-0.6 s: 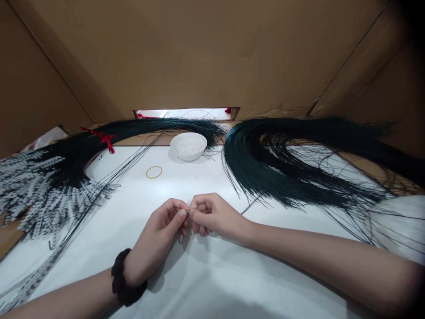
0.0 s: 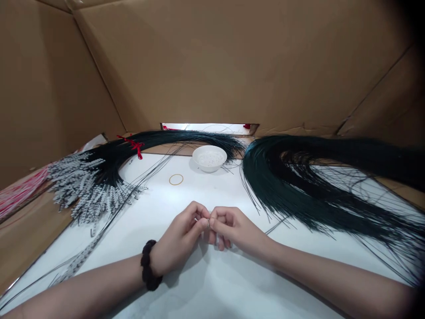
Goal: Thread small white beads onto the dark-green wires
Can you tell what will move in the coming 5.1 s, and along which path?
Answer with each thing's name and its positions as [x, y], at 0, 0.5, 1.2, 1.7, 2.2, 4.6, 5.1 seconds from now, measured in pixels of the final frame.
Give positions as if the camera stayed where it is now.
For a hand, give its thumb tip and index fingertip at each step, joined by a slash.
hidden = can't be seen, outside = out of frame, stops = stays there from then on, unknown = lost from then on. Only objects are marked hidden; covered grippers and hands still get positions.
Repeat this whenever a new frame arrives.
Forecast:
dark-green wire with white beads: [209, 220] [207, 219] [202, 222] [207, 229] [204, 225] [204, 219] [206, 220]
left hand: [209, 217]/[212, 221] [207, 216]/[210, 221] [201, 220]/[207, 222] [199, 228]/[204, 232] [200, 223]/[204, 227] unknown
right hand: [206, 221]/[212, 231] [206, 217]/[211, 228] [203, 222]/[207, 227] [214, 234]/[207, 230] [210, 231]/[208, 231] [211, 228]/[209, 226] [212, 228]/[209, 227]

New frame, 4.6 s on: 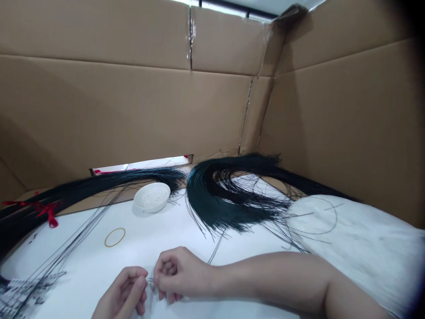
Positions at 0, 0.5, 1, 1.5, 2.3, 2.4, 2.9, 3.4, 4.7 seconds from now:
right hand: [159, 287]/[157, 286] [160, 287]/[157, 287] [162, 286]/[157, 286] [151, 280]/[151, 284] [151, 281]/[152, 286] [151, 281]/[153, 286] [151, 280]/[153, 284] [150, 281]/[154, 284] [154, 280]/[155, 286]

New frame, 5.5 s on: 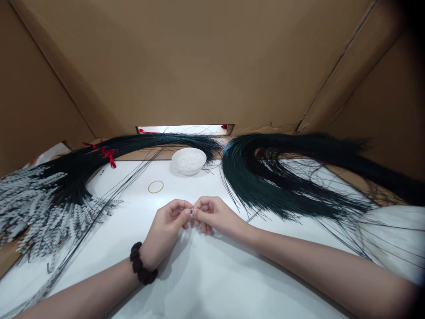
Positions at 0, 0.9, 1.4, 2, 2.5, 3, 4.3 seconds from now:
left hand: [193, 209]/[194, 210] [192, 212]/[193, 215] [193, 213]/[194, 218] [193, 215]/[194, 218] [191, 213]/[193, 216] [191, 215]/[192, 217] [186, 215]/[187, 221]

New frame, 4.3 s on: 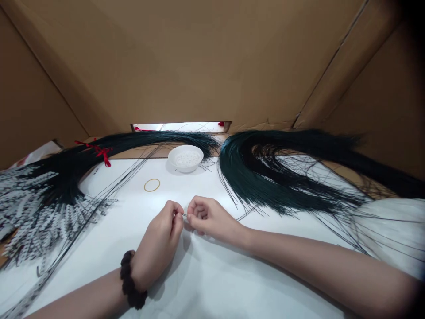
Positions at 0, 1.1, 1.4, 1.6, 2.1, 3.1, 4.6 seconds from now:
dark-green wire with white beads: [185, 216] [191, 210] [193, 210] [192, 211] [194, 211] [201, 215] [200, 218]
left hand: [182, 213]/[183, 219] [175, 207]/[175, 217] [180, 211]/[180, 212] [179, 213]/[180, 212] [181, 214]/[183, 213] [189, 212]/[196, 216] [193, 225]/[193, 220]
right hand: [189, 220]/[189, 220] [205, 219]/[211, 222] [206, 215]/[208, 217] [207, 217]/[208, 219] [208, 217]/[206, 220] [214, 215]/[213, 220] [214, 217]/[213, 221]

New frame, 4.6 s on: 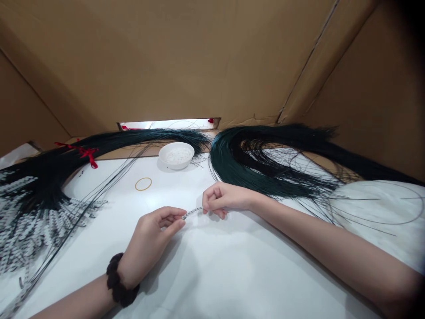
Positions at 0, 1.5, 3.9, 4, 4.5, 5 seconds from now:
dark-green wire with white beads: [193, 212] [184, 210] hidden hidden hidden hidden
left hand: [186, 219]/[187, 214] [175, 219]/[176, 218] unknown
right hand: [206, 210]/[206, 214] [194, 206]/[196, 212] [218, 142]/[219, 141] [225, 149]/[226, 149] [239, 163]/[235, 160] [241, 161]/[237, 158]

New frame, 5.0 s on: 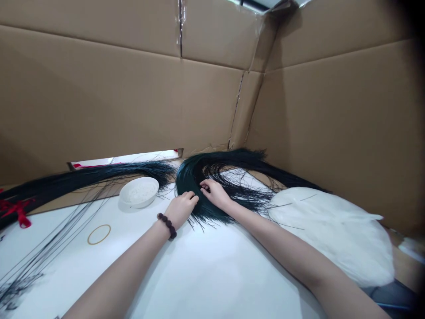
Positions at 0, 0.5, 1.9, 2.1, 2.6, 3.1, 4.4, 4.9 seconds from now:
bare dark-green wire strands: hidden hidden [208, 198] [207, 201] [206, 197] [239, 219] [179, 268] [183, 305]
left hand: [196, 203]/[198, 204] [201, 204]/[202, 208] [201, 201]/[206, 195] [206, 205]/[209, 205] [201, 197]/[205, 200] [233, 224]/[238, 228] [116, 269]/[116, 283] [131, 276]/[132, 285]
right hand: [203, 189]/[200, 186] [203, 190]/[201, 188] [213, 201]/[211, 207] [211, 204]/[211, 210] [210, 205]/[209, 199] [210, 216]/[206, 210] [346, 98]/[303, 110] [247, 172]/[235, 167]

